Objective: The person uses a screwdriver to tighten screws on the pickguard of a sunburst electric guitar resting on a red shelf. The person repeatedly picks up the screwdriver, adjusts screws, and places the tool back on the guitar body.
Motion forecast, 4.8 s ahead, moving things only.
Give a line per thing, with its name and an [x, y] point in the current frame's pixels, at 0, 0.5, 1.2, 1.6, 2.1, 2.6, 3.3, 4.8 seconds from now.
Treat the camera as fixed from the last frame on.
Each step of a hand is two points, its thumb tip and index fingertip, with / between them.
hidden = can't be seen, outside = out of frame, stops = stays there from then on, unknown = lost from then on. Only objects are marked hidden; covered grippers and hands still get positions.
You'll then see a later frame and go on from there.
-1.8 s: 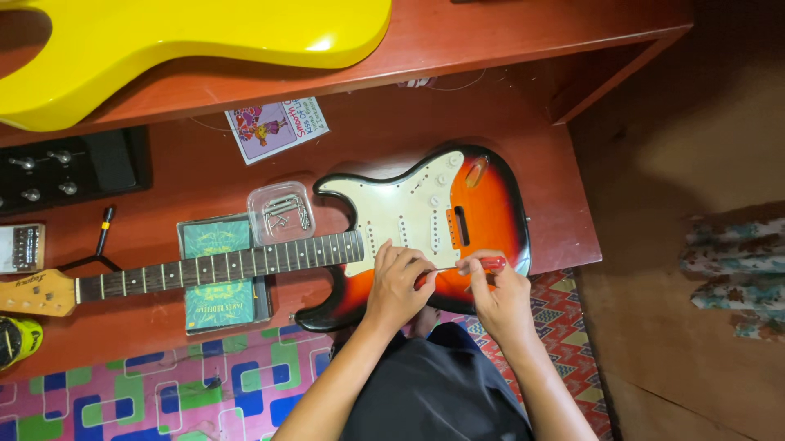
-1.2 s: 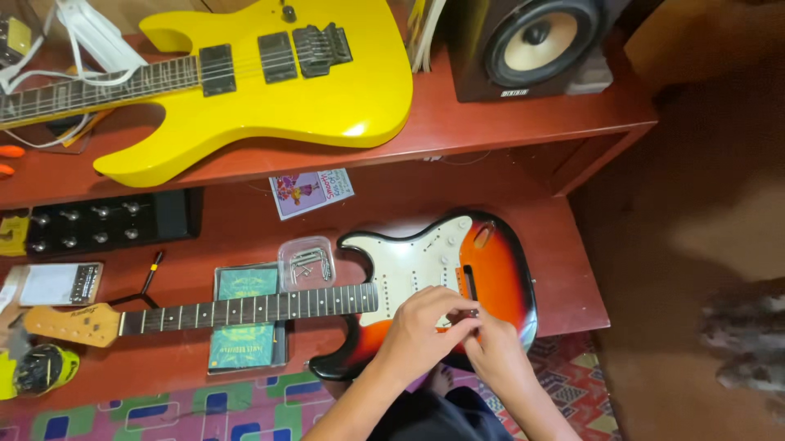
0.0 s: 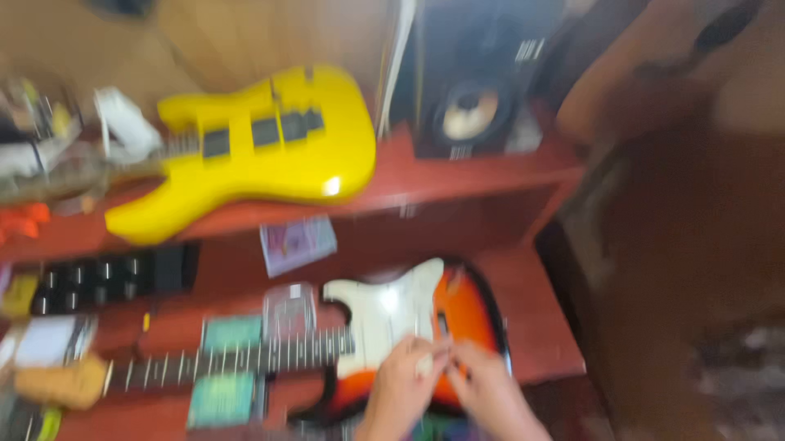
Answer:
red-handled screwdriver: [448, 358] [442, 358] [435, 354] [442, 357] [429, 352] [431, 353] [439, 349] [248, 351]
left hand: [445, 361]/[450, 340] [438, 369]/[447, 346] [434, 363]/[441, 349] [437, 363]/[444, 355] [423, 361]/[431, 344] [438, 363]/[438, 343] [436, 352]/[445, 340] [264, 340]/[273, 327]
right hand: [451, 367]/[442, 358] [451, 372]/[454, 368] [440, 369]/[432, 361] [443, 366]/[436, 366] [433, 363]/[435, 362] [440, 358]/[437, 358] [444, 364]/[444, 356] [344, 342]/[338, 334]

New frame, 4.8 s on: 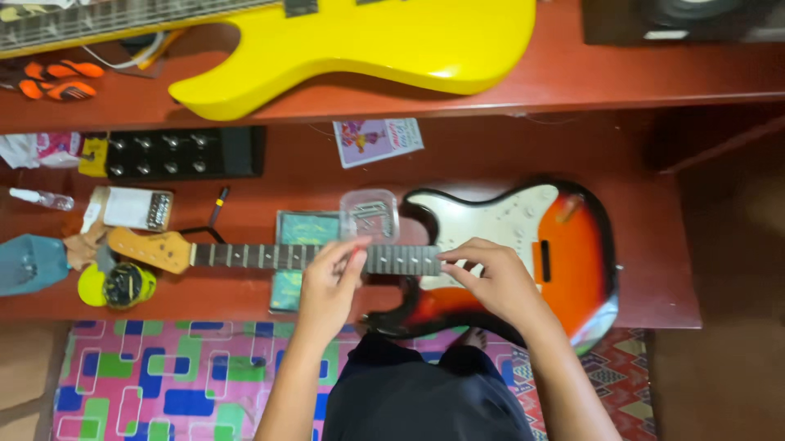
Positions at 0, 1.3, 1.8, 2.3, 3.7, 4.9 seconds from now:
red-handled screwdriver: [342, 262] [304, 248] [413, 298] [428, 318] [540, 299] [529, 286]
left hand: [360, 254]/[368, 240] [315, 241]/[330, 239] [420, 298]/[426, 288] [438, 311]/[439, 296] [498, 301]/[502, 265] [477, 291]/[476, 288]
right hand: [448, 268]/[441, 258] [346, 220]/[347, 217] [489, 295]/[490, 285] [475, 292]/[480, 289] [536, 297]/[529, 288] [523, 279]/[517, 281]

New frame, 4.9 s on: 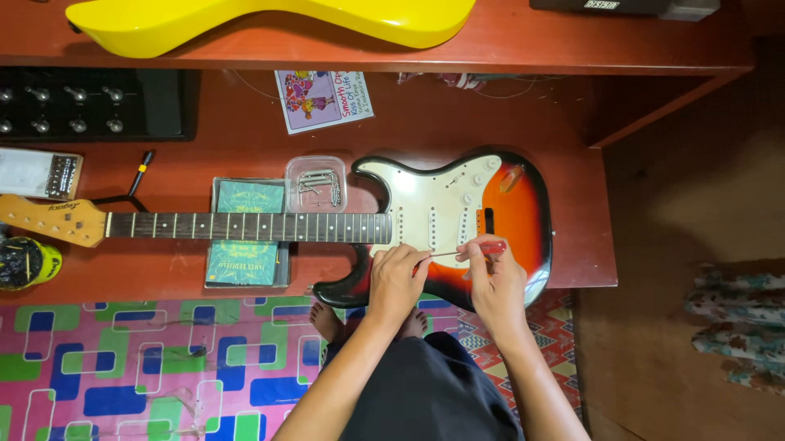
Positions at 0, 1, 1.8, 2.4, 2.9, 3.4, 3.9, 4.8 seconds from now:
red-handled screwdriver: [481, 250] [461, 242] [458, 241] [472, 250] [467, 237] [462, 244] [457, 245] [467, 240]
left hand: [430, 260]/[429, 257] [462, 250]/[472, 233] [466, 252]/[469, 219] [475, 253]/[480, 241] [470, 245]/[477, 234] [467, 255]/[474, 220] [463, 255]/[474, 236] [473, 251]/[487, 230]
right hand: [475, 243]/[469, 246] [460, 259]/[449, 252] [461, 249]/[455, 242] [465, 251]/[465, 240] [459, 256]/[459, 241] [461, 252]/[455, 243] [455, 253]/[458, 246] [464, 252]/[469, 246]

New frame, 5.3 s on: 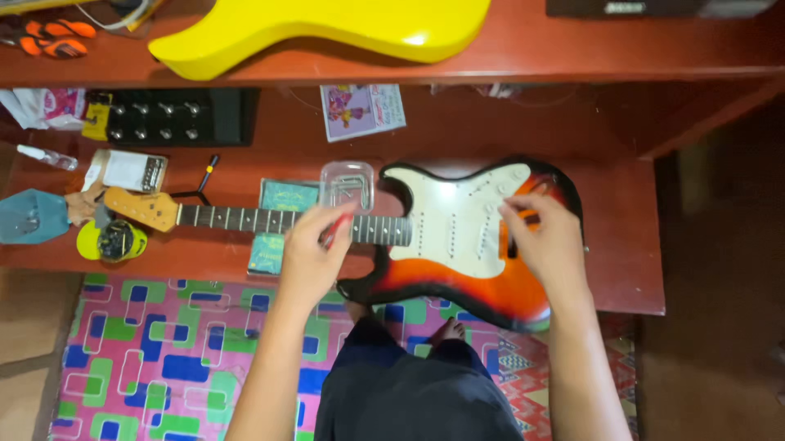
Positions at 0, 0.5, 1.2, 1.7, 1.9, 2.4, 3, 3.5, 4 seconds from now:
red-handled screwdriver: [334, 228] [283, 252] [303, 239] [349, 250] [367, 255] [409, 265] [400, 253] [389, 222] [374, 215]
left hand: [347, 222]/[357, 203] [292, 248]/[304, 241] [310, 238]/[326, 238] [371, 268]/[393, 260] [378, 268]/[397, 264] [414, 264]/[422, 265] [403, 251]/[412, 254] [391, 219]/[399, 223] [376, 212]/[386, 214]
right hand: [502, 211]/[507, 203] [357, 196]/[359, 201] [381, 202]/[383, 192] [474, 260]/[481, 256] [485, 255]/[492, 249] [527, 246]/[530, 241] [479, 203]/[474, 195] [425, 171]/[423, 172] [422, 177]/[416, 173]

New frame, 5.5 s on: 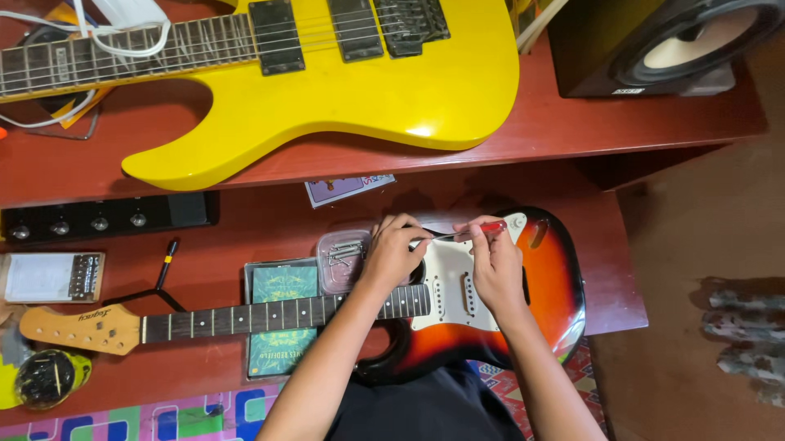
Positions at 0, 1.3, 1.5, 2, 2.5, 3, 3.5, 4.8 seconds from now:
red-handled screwdriver: [478, 230] [453, 218] [452, 226] [454, 219] [462, 226] [461, 228] [452, 232] [279, 338]
left hand: [426, 244]/[429, 240] [459, 226]/[463, 202] [467, 231]/[472, 218] [464, 224]/[469, 207] [468, 232]/[477, 214] [471, 238]/[473, 216] [467, 235]/[472, 221] [282, 335]/[292, 313]
right hand: [479, 227]/[472, 227] [457, 230]/[447, 230] [458, 230]/[459, 231] [454, 230]/[454, 221] [460, 238]/[458, 235] [466, 235]/[465, 229] [461, 233]/[465, 234] [368, 252]/[371, 254]

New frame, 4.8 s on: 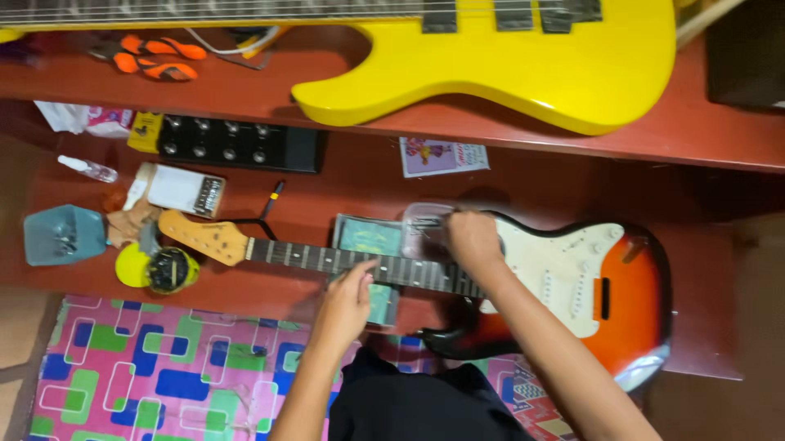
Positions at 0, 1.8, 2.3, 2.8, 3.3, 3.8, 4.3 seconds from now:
red-handled screwdriver: [364, 282] hidden hidden hidden [400, 273] [522, 314] [537, 283]
small metal screw: hidden hidden hidden hidden [436, 268] [564, 316] [631, 260]
right hand: [451, 228]/[454, 231] [437, 226]/[440, 219] [444, 224]/[447, 231] [437, 224]/[439, 216] [442, 269]/[471, 268] [562, 322]/[563, 314] [632, 267]/[636, 262]

